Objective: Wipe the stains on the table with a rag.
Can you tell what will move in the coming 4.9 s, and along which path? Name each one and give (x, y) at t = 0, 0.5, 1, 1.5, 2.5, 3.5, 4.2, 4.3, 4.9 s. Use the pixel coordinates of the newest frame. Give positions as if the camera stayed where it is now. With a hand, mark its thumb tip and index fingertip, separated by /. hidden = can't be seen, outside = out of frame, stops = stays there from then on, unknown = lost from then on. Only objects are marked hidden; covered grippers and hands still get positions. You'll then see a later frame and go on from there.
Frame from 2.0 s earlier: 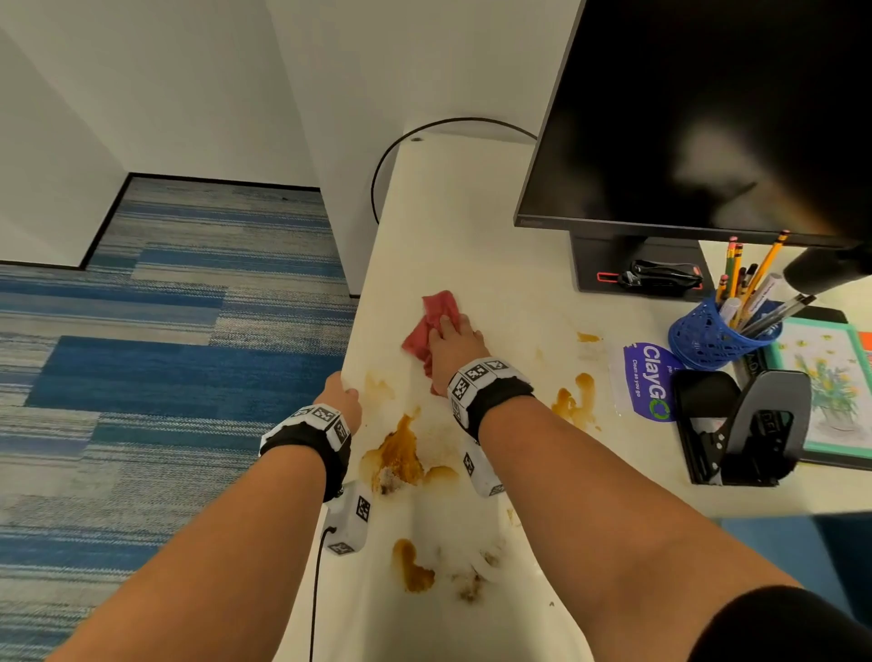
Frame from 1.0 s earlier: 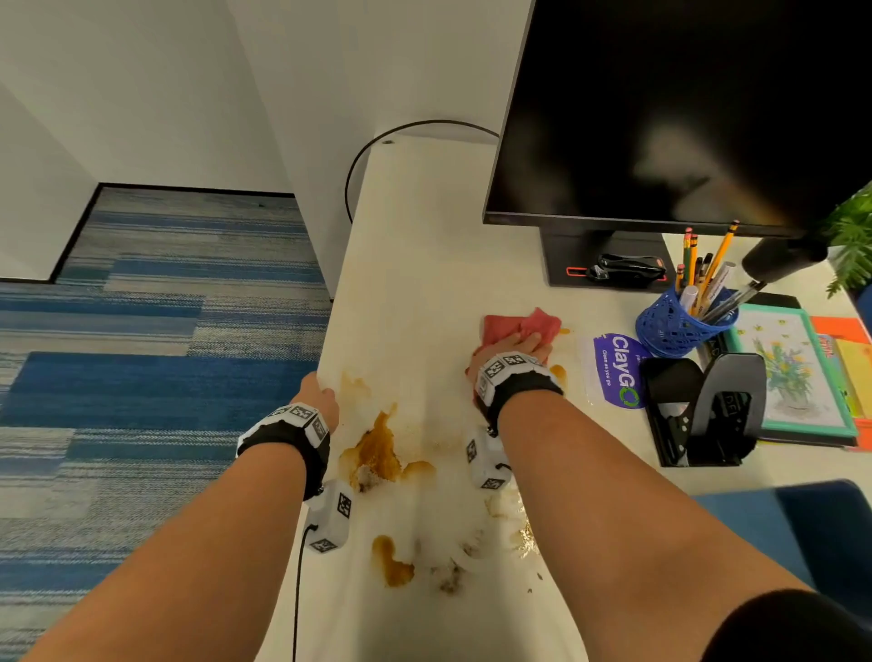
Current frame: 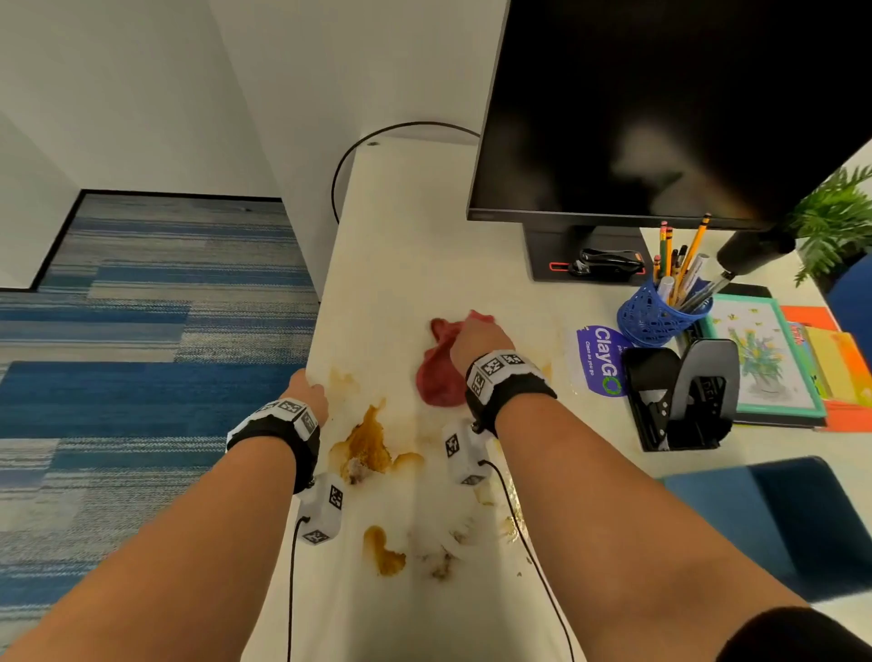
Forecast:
red rag: (447, 360) (443, 330) (444, 299) (346, 300) (551, 338) (477, 333) (366, 357) (348, 384) (354, 389)
left hand: (315, 389)/(304, 376) (315, 387)/(308, 380) (314, 386)/(308, 378) (316, 386)/(310, 371) (313, 388)/(307, 383) (298, 410)/(300, 399) stops
right hand: (460, 337)/(459, 330) (451, 336)/(443, 312) (425, 336)/(427, 311) (348, 348)/(333, 329) (501, 368)/(512, 359) (467, 378)/(452, 347) (375, 408)/(347, 378) (367, 425)/(336, 402) (371, 427)/(346, 404)

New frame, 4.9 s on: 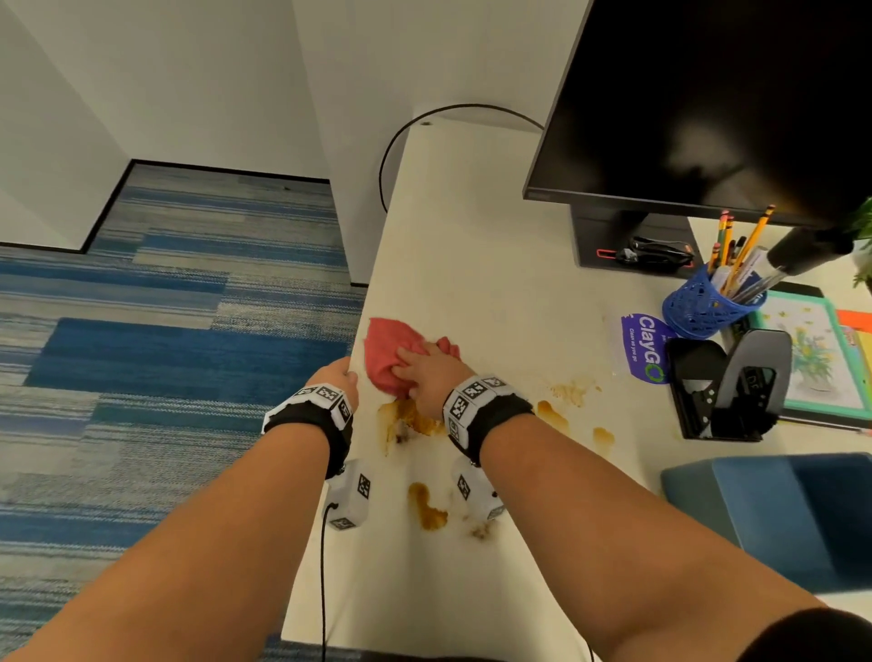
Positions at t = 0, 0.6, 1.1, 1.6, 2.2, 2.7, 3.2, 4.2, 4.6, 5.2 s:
red rag: (401, 355) (424, 371) (417, 393) (380, 397) (399, 396) (458, 379) (468, 389) (494, 395) (552, 378) (585, 389)
left hand: (348, 372)/(353, 363) (348, 412)/(343, 406) (349, 435)/(343, 425) (348, 433)/(340, 415) (349, 432)/(342, 414) (347, 432)/(340, 417) stops
right hand: (417, 391)/(392, 369) (430, 413)/(409, 386) (442, 434)/(403, 409) (399, 435)/(365, 408) (415, 423)/(391, 401) (458, 416)/(446, 380) (477, 436)/(456, 390) (522, 393)/(527, 359) (536, 417)/(534, 370) (554, 419)/(560, 383)

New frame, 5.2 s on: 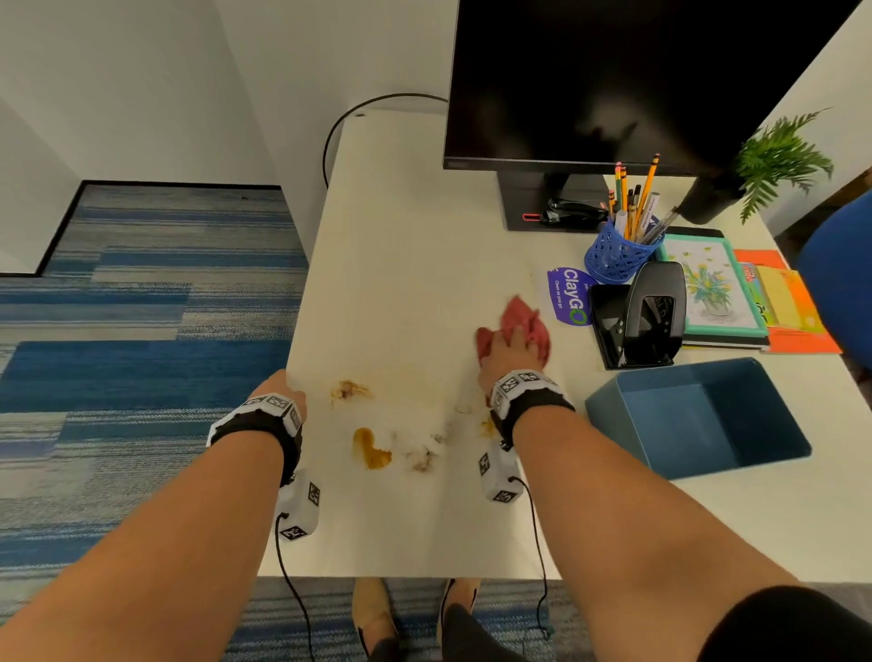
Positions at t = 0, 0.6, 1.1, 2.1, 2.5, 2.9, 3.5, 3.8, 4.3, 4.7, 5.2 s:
red rag: (516, 334) (504, 346) (432, 343) (368, 359) (369, 361) (386, 366) (397, 380) (383, 411) (361, 409) (325, 391) (329, 398)
left hand: (294, 394)/(290, 386) (297, 393)/(288, 390) (286, 425)/(284, 415) (284, 425)/(287, 412) (282, 423)/(285, 415) (283, 422)/(285, 405) (282, 422)/(283, 410) (282, 424)/(282, 420) (282, 435)/(284, 431) (284, 437)/(288, 410) (289, 427)/(293, 415)
right hand: (490, 364)/(496, 334) (473, 376)/(487, 339) (408, 376)/(414, 337) (362, 410)/(346, 363) (362, 409)/(348, 361) (377, 410)/(365, 366) (381, 432)/(375, 378) (381, 460)/(367, 411) (367, 455)/(344, 411) (334, 437)/(305, 400) (323, 450)/(306, 409)

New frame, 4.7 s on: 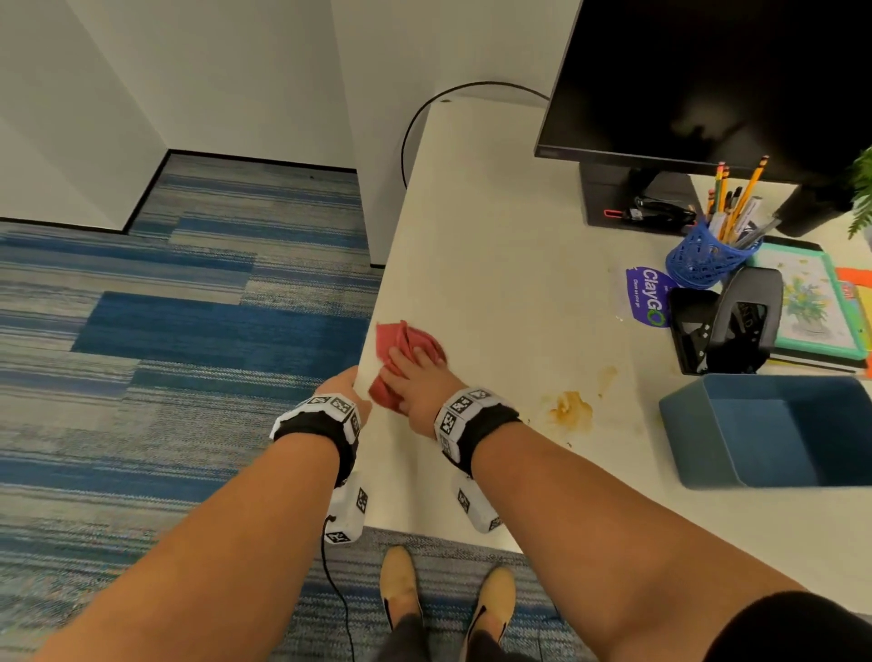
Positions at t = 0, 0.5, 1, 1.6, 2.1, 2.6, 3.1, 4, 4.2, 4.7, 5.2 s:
red rag: (403, 360) (408, 367) (503, 387) (544, 379) (528, 382) (526, 383) (581, 384) (523, 391) (532, 372) (509, 392) (557, 382)
left hand: (362, 399)/(365, 374) (369, 390)/(370, 380) (377, 404)/(358, 367) (416, 410)/(383, 364) stops
right hand: (408, 404)/(383, 366) (399, 415)/(384, 375) (488, 430)/(481, 384) (525, 421)/(519, 374) (512, 426)/(503, 381) (510, 426)/(502, 379) (551, 417)/(563, 372) (556, 363)/(543, 353) (555, 344)/(539, 328) (490, 430)/(480, 387) (527, 409)/(533, 364)

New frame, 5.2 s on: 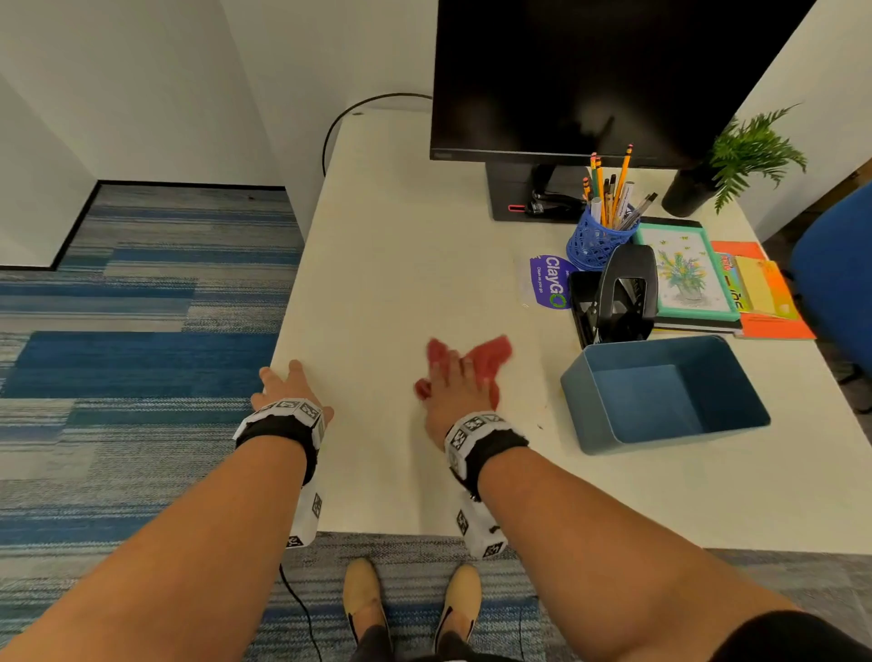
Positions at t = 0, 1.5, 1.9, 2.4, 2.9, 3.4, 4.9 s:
red rag: (463, 369) (505, 382) (444, 397) (480, 380) (488, 353) (529, 315) (547, 333)
left hand: (328, 411)/(296, 369) (329, 412)/(297, 370) (329, 412)/(298, 372) (326, 412)/(300, 378) (339, 382)/(296, 358) (334, 389)/(296, 363) (413, 397)/(384, 351)
right hand: (436, 397)/(441, 354) (479, 415)/(488, 375) (432, 440)/(425, 396) (461, 413)/(457, 385) (468, 374)/(471, 339) (512, 347)/(517, 309) (534, 377)/(537, 336)

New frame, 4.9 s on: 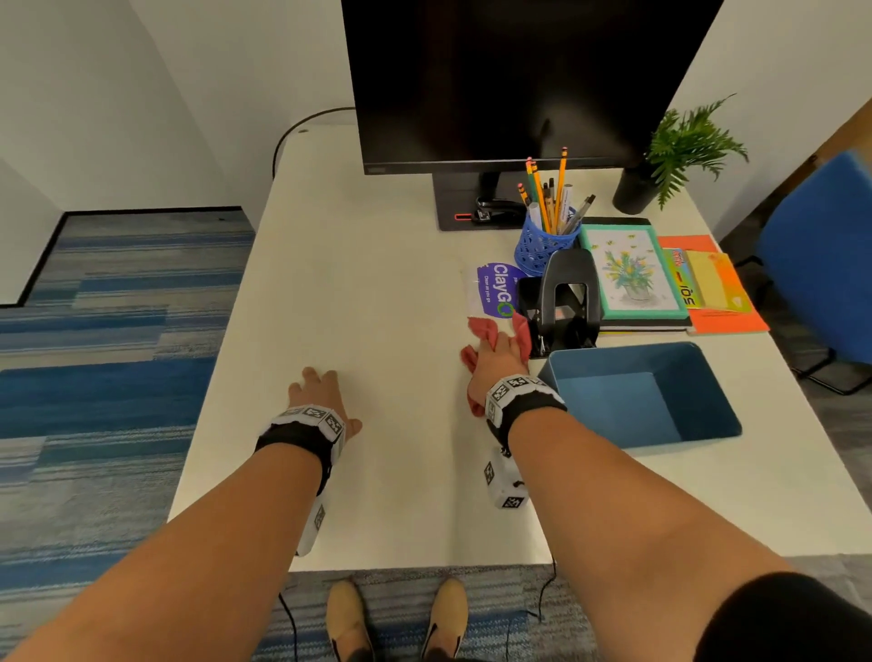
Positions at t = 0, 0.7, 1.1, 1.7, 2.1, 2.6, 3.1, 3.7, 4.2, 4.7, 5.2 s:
red rag: (496, 344) (510, 375) (457, 421) (507, 411) (506, 412) (539, 391) (520, 371) (500, 346) (545, 391) (502, 411) (565, 399)
blue plastic bin: (640, 396) (653, 412) (648, 417) (648, 417) (648, 417) (677, 413) (714, 413) stops
left hand: (357, 421)/(328, 374) (356, 418)/(327, 375) (331, 452)/(329, 404) (334, 460)/(332, 407) (332, 461)/(331, 405) (353, 429)/(336, 390) (359, 434)/(347, 382) (357, 436)/(345, 380) (361, 434)/(342, 384) (361, 453)/(343, 395) (361, 453)/(345, 400)
right hand: (483, 391)/(487, 347) (490, 418)/(497, 369) (440, 471)/(431, 425) (483, 455)/(488, 398) (472, 437)/(475, 402) (515, 424)/(523, 384) (497, 405)/(509, 361) (489, 383)/(485, 335) (516, 409)/(513, 389) (522, 397)/(526, 371) (538, 424)/(543, 379)

